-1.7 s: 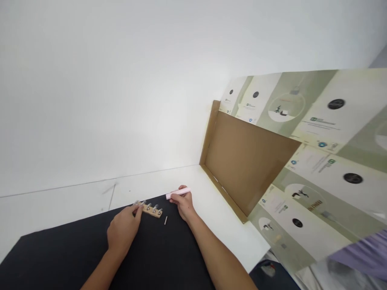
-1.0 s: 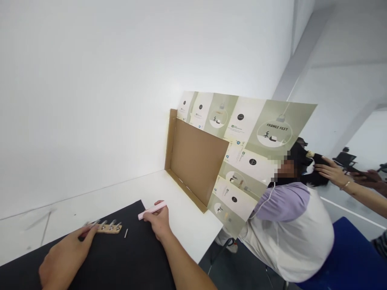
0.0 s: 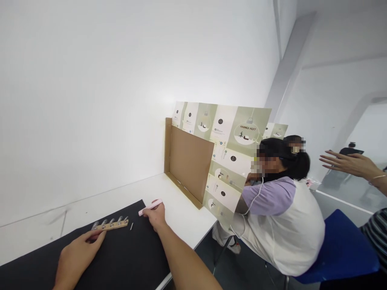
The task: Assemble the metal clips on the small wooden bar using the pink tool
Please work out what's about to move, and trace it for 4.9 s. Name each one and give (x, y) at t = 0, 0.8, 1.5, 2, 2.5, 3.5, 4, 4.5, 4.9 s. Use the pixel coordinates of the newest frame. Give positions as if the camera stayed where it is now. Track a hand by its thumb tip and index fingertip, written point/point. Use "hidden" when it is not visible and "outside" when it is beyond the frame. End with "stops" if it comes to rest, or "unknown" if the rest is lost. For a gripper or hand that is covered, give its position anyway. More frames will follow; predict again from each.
left hand: (103, 231)/(102, 232) (99, 230)/(98, 233) (91, 231)/(93, 233) (84, 232)/(86, 233) (83, 233)/(78, 227) (86, 228)/(60, 226) (88, 227)/(62, 225) (88, 227)/(63, 225) (92, 232)/(73, 223)
right hand: (145, 212)/(152, 204) (145, 213)/(153, 205) (145, 213)/(152, 205) (144, 213)/(152, 205) (145, 213)/(152, 204) (150, 209)/(166, 196) (149, 211)/(161, 195) (146, 207)/(160, 195) (149, 206)/(164, 195)

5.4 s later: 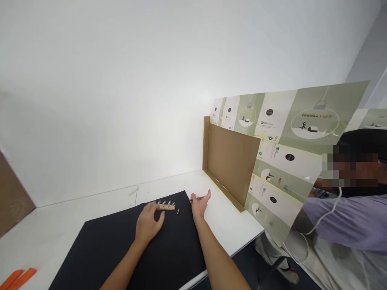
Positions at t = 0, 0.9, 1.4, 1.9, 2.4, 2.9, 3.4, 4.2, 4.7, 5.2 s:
pink handheld tool: (199, 198) (192, 192) (181, 191) (177, 193) (176, 194) (177, 195) (178, 193) (178, 195) (178, 193) (177, 196)
left hand: (162, 212)/(160, 209) (166, 212)/(166, 205) (164, 205)/(164, 205) stops
right hand: (194, 194)/(210, 191) (187, 190)/(202, 185) (177, 192)/(190, 182) (174, 194)/(186, 183) (173, 196)/(183, 184) stops

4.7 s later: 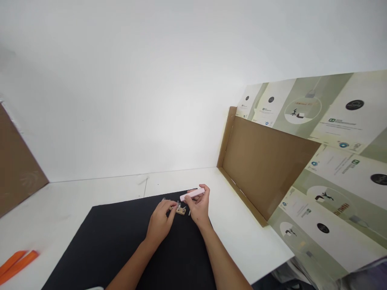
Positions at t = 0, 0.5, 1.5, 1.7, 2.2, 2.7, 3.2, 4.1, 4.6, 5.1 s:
right hand: (187, 196)/(199, 187) (187, 199)/(198, 183) (189, 196)/(201, 185) (188, 198)/(200, 186) (186, 199)/(197, 187) (186, 199)/(197, 187) (187, 199)/(198, 188) (195, 192)/(207, 185) stops

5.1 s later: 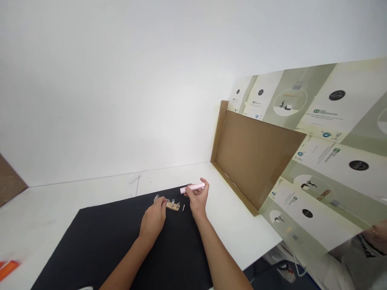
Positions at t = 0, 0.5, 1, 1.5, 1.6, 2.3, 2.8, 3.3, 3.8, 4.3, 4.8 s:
pink handheld tool: (192, 188) (193, 187) (193, 187) (193, 187) (193, 187) (192, 187) (190, 189) (188, 190) (190, 189) (186, 191) (185, 191)
left hand: (165, 202)/(167, 202) (168, 202)/(170, 203) (169, 201)/(166, 198) (168, 201)/(167, 196) (170, 204)/(168, 196) (173, 215)/(175, 209) (173, 215)/(176, 203) (173, 210)/(174, 203) (173, 204)/(171, 203) (171, 202)/(171, 201) (168, 203)/(170, 202)
right hand: (188, 187)/(201, 180) (188, 187)/(200, 180) (188, 187)/(201, 179) (188, 187)/(201, 179) (188, 187)/(201, 179) (188, 187)/(200, 179) (185, 189)/(197, 180) (185, 190)/(197, 181) (186, 189)/(197, 181) (182, 194)/(194, 181) (182, 194)/(193, 181)

